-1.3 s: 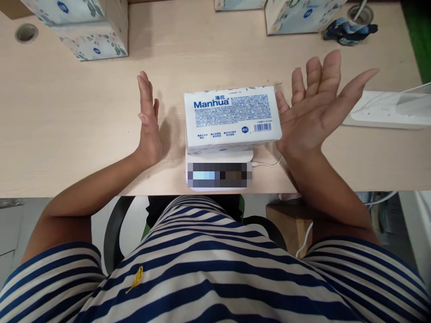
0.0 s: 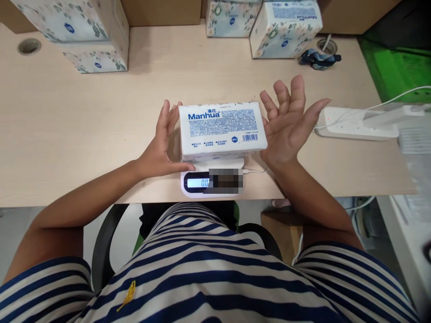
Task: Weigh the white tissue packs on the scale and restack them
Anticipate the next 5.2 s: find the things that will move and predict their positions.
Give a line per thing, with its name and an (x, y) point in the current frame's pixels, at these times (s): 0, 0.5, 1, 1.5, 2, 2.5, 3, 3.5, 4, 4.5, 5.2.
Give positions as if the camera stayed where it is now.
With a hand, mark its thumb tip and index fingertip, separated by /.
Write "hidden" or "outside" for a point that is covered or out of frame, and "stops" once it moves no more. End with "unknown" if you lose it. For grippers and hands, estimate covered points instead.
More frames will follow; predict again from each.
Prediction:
white Manhua tissue pack: (222, 131) (222, 131) (222, 131) (222, 131) (222, 131) (214, 135) (151, 108) (73, 98) (72, 94) (65, 78) (65, 78)
white Manhua tissue pack: (284, 30) (284, 30) (284, 30) (284, 30) (284, 30) (284, 30) (284, 30) (284, 30) (284, 30) (284, 30) (264, 37)
left hand: (187, 177)/(164, 104) (187, 176)/(163, 105) (189, 173)/(165, 98) (189, 172)/(166, 100) (190, 170)/(165, 100) (190, 169)/(166, 99) (143, 135)/(123, 67) (92, 110)/(59, 84) (79, 107)/(42, 89) (73, 109)/(39, 94) (67, 101)/(27, 83)
right hand: (338, 92)/(288, 71) (327, 102)/(287, 71) (321, 96)/(284, 71) (317, 102)/(279, 76) (299, 120)/(278, 73) (265, 154)/(263, 91) (174, 128)/(174, 80) (106, 110)/(88, 77) (109, 105)/(95, 78) (129, 84)/(125, 64) (236, 57)/(260, 26)

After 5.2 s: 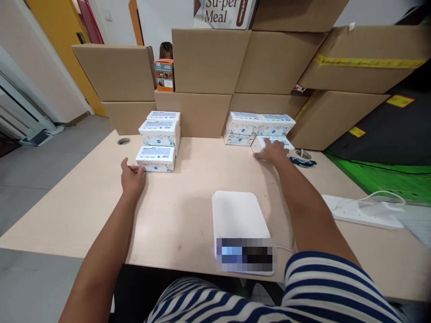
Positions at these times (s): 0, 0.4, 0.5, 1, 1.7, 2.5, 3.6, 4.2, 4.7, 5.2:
white Manhua tissue pack: (269, 146) (266, 152) (263, 156) (256, 173) (260, 171) (245, 206) (246, 209) (245, 208) (258, 206) (258, 206)
left hand: (143, 168)/(127, 157) (143, 168)/(134, 159) (143, 167)/(135, 159) (155, 169)/(141, 156) (160, 173)/(139, 157) (159, 174)/(140, 155) (161, 176)/(142, 157) (164, 174)/(143, 157) (195, 196)/(180, 158) (197, 212)/(193, 171)
right hand: (252, 153)/(265, 140) (263, 165)/(260, 145) (262, 168)/(257, 149) (254, 187)/(251, 161) (249, 184)/(257, 156) (241, 227)/(229, 185) (242, 230)/(232, 189) (246, 236)/(238, 182) (284, 184)/(289, 160) (279, 179)/(300, 158)

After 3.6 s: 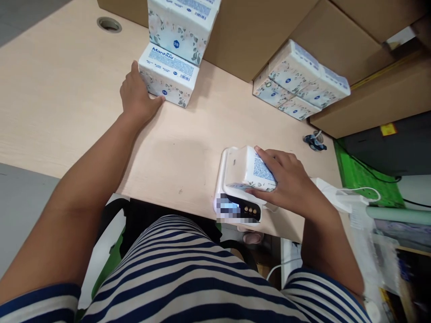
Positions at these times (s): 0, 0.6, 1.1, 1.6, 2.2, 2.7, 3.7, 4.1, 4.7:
white Manhua tissue pack: (255, 170) (259, 168) (276, 170) stops
left hand: (160, 105)/(134, 62) (163, 104)/(135, 63) (207, 142)/(203, 80) (203, 160)/(218, 107) (215, 146)/(227, 99) (207, 146)/(214, 99) (205, 145)/(216, 105) (227, 161)/(242, 101) (224, 179)/(236, 133)
right hand: (244, 187)/(252, 145) (256, 194)/(269, 138) (303, 155)/(317, 131) (304, 149)/(340, 131) (354, 178)/(316, 141) (348, 168)/(309, 141) (345, 161)/(306, 145) unknown

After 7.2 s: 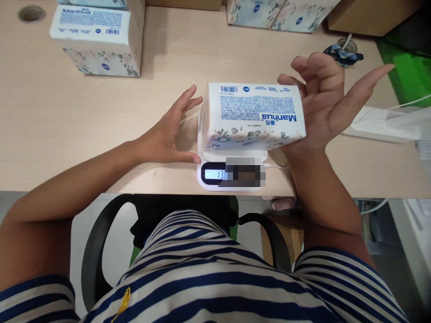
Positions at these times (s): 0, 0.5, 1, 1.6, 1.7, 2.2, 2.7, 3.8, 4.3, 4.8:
white Manhua tissue pack: (253, 115) (253, 115) (207, 121) outside (36, 29) (60, 21) (60, 22) outside outside outside
left hand: (199, 168)/(204, 84) (201, 159)/(201, 82) unknown

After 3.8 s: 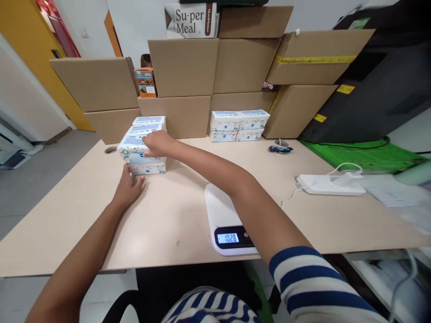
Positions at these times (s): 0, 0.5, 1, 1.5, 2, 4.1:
white Manhua tissue pack: (226, 120) (220, 121) (227, 124) (225, 127) (222, 133) (240, 187)
left hand: (145, 177)/(131, 162) (134, 168)/(126, 162) (137, 168)/(139, 171) (136, 168)/(139, 169) (137, 168)/(138, 170) (124, 163)/(102, 161)
right hand: (143, 156)/(145, 146) (214, 122)/(219, 115) (217, 135)/(226, 119) (219, 139)/(226, 124) (220, 144)/(225, 120) (303, 175)/(283, 155)

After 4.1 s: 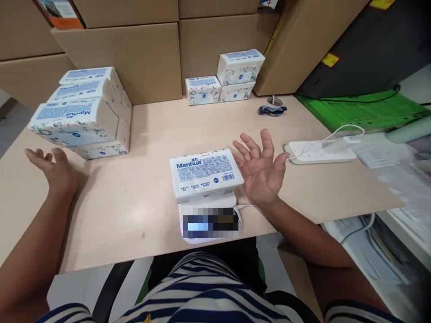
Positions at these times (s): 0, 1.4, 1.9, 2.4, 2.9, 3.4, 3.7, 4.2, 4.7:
left hand: (63, 150)/(29, 150) (70, 152)/(63, 151) (72, 153)/(66, 150) (74, 156)/(62, 153) (71, 154)/(46, 146) (119, 185)/(90, 148) (187, 214)/(175, 161) (181, 208)/(172, 163) (180, 199)/(170, 167)
right hand: (285, 154)/(266, 124) (257, 149)/(235, 133) (254, 147)/(232, 132) (262, 147)/(235, 135) (277, 147)/(253, 134) (284, 142)/(254, 131) (278, 144)/(246, 129) (274, 145)/(243, 131) (271, 144)/(242, 131)

